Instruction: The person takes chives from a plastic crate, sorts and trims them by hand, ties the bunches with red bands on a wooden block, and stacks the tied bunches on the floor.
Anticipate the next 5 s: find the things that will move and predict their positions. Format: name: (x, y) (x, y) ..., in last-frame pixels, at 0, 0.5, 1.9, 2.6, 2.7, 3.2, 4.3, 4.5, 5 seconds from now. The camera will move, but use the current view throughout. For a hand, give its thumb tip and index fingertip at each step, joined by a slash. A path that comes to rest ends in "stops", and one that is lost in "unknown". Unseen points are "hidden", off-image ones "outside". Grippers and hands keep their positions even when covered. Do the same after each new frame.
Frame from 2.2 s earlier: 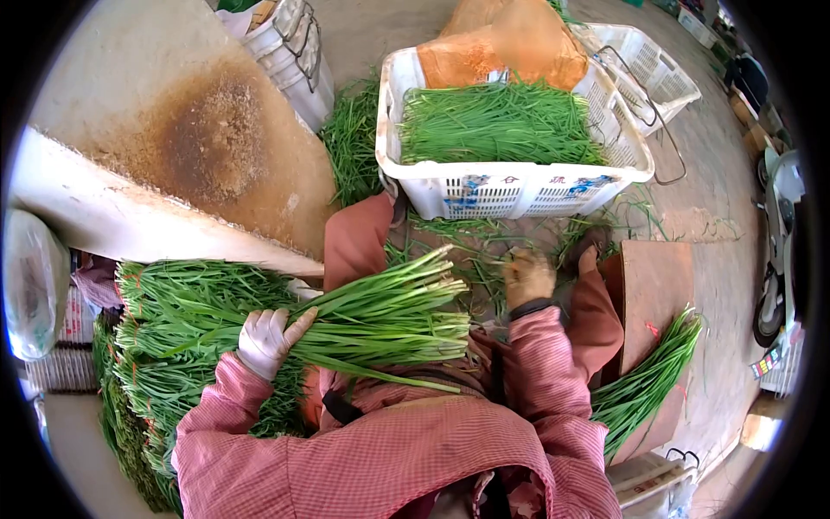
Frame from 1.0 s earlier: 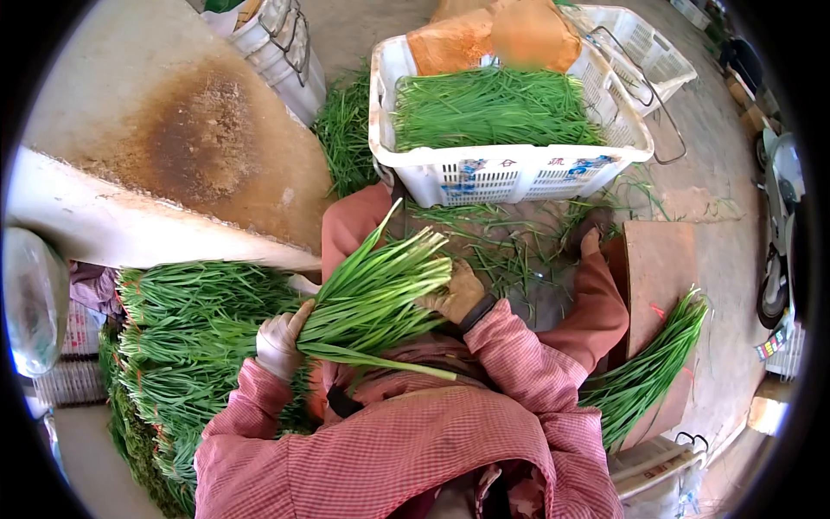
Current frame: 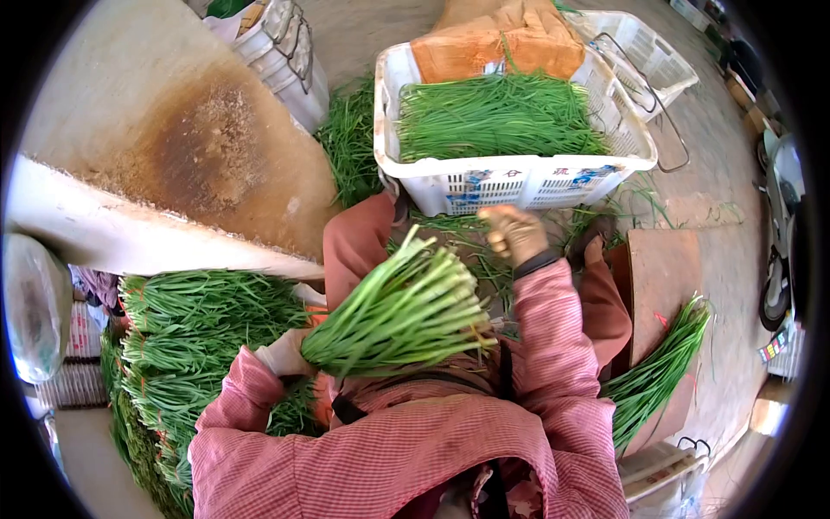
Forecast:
large bunch of green chives: (386, 318) (384, 328) (377, 331) (389, 326) (385, 325) (434, 301) (448, 322) stops
left hand: (324, 370)/(337, 342) (346, 417)/(365, 376) (361, 411)/(371, 375) (357, 413)/(371, 386) (349, 409)/(368, 384) (356, 391)/(392, 368) (411, 355)/(436, 327) (415, 363)/(439, 331) (407, 357)/(433, 332)
right hand: (486, 220)/(480, 220) (500, 204)/(489, 212) (441, 288)/(439, 279) (533, 227)/(539, 215) (561, 245)/(581, 229) (511, 286)/(496, 286) (565, 287)/(569, 271) (554, 290)/(556, 280) (536, 265)/(525, 262)

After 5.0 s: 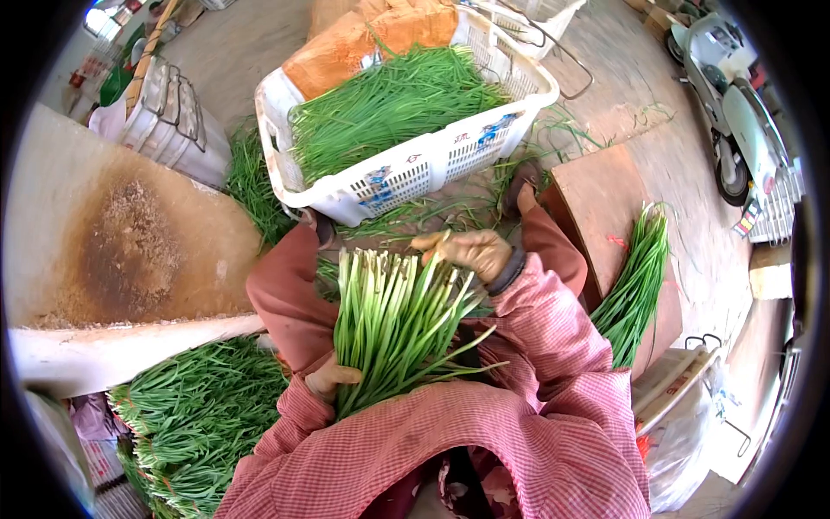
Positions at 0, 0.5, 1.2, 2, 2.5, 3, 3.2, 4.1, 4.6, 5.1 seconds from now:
large bunch of green chives: (393, 332) (381, 330) (363, 311) (370, 300) (400, 313) (392, 307) (390, 309) (367, 315) (376, 319) (410, 324)
single chive stalk: hidden hidden hidden hidden hidden (408, 255) (552, 135) hidden hidden hidden
left hand: (362, 379)/(382, 345) (354, 371)/(374, 345) (347, 370)/(395, 335) (348, 358)/(387, 321) (380, 366)/(413, 335) (389, 360)/(401, 321) (392, 364)/(401, 321) (350, 358)/(384, 331) (369, 370)/(396, 335) (406, 380)/(432, 328)
right hand: (449, 249)/(438, 250) (572, 311)/(554, 305) (421, 216)/(410, 210) (498, 189)/(506, 173) (447, 191)/(430, 201) (455, 191)/(451, 171) (583, 94)/(586, 96) (440, 301)/(453, 271) (535, 193)/(561, 175) (427, 304)/(381, 242)

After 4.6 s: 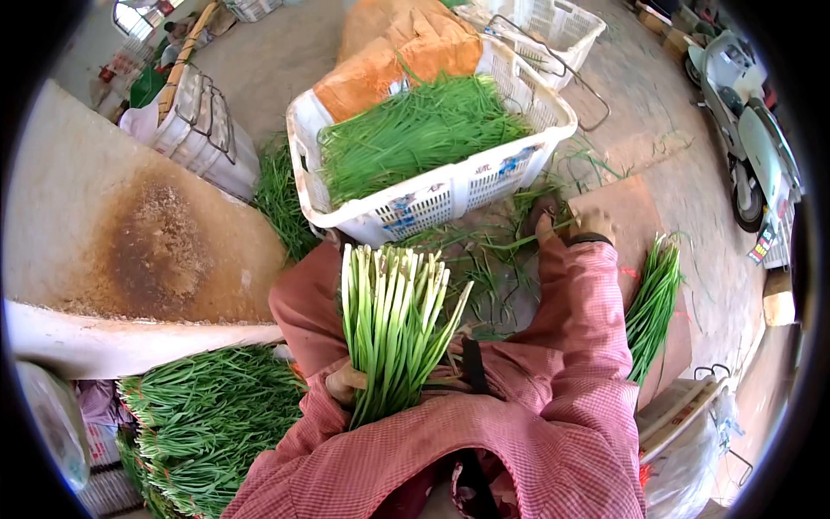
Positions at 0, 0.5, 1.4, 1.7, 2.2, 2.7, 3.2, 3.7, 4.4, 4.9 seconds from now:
large bunch of green chives: (392, 337) (423, 344) (412, 263) (412, 253) (398, 307) (283, 264) (268, 220) (370, 340) (379, 343) (368, 345)
left hand: (381, 383)/(410, 354) (415, 394)/(443, 349) (310, 346)/(318, 325) (283, 312)/(203, 165) (395, 294)/(401, 270) (276, 272)/(289, 242) (327, 285)/(303, 230) (360, 425)/(377, 382) (388, 424)/(392, 388) (388, 419)/(378, 384)
right hand: (549, 225)/(575, 208) (439, 326)/(401, 267) (591, 65)/(566, 23) (397, 137)/(402, 54) (365, 267)/(396, 186) (308, 304)/(269, 235) (246, 256)/(255, 206) (384, 257)/(373, 249) (414, 326)/(416, 308) (387, 324)/(379, 275)

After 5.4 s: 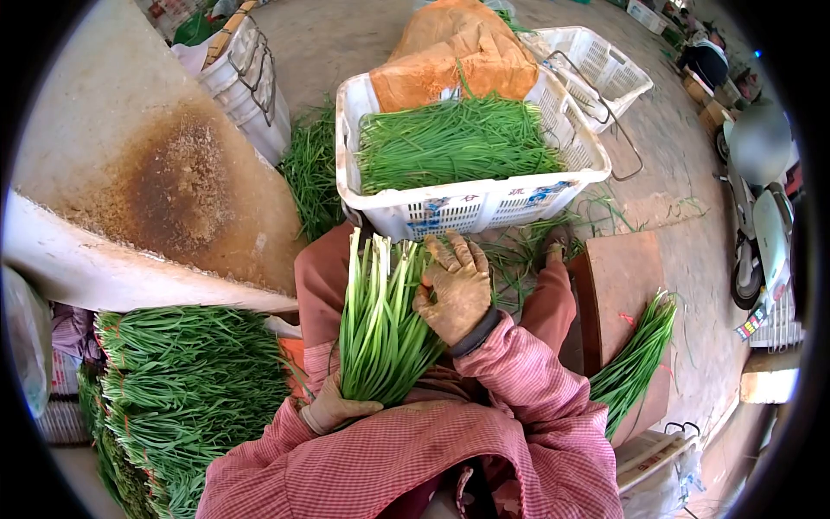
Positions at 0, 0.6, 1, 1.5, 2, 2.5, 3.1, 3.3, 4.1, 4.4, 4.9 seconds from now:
large bunch of green chives: (385, 331) (383, 336) (388, 333) (398, 338) (405, 335) (379, 322) (646, 352) (665, 383) (627, 383) (608, 362) hidden
left hand: (380, 408)/(382, 371) (361, 398)/(382, 369) (367, 410)/(381, 375) (378, 411)/(386, 377) (376, 408)/(393, 376) (392, 384)/(409, 354) (626, 400)/(638, 351) (642, 420)/(654, 380) (436, 206)/(435, 187) (344, 162)/(335, 145) (355, 182)/(343, 164)
right hand: (428, 287)/(432, 282) (485, 293)/(496, 257) (477, 277)/(485, 259) (458, 232)/(452, 233) (473, 330)/(434, 311) (547, 262)/(554, 263) (662, 347)/(666, 335) (684, 359)/(684, 356) (653, 358)/(669, 360) (638, 229)/(649, 215) (377, 162)/(367, 140)

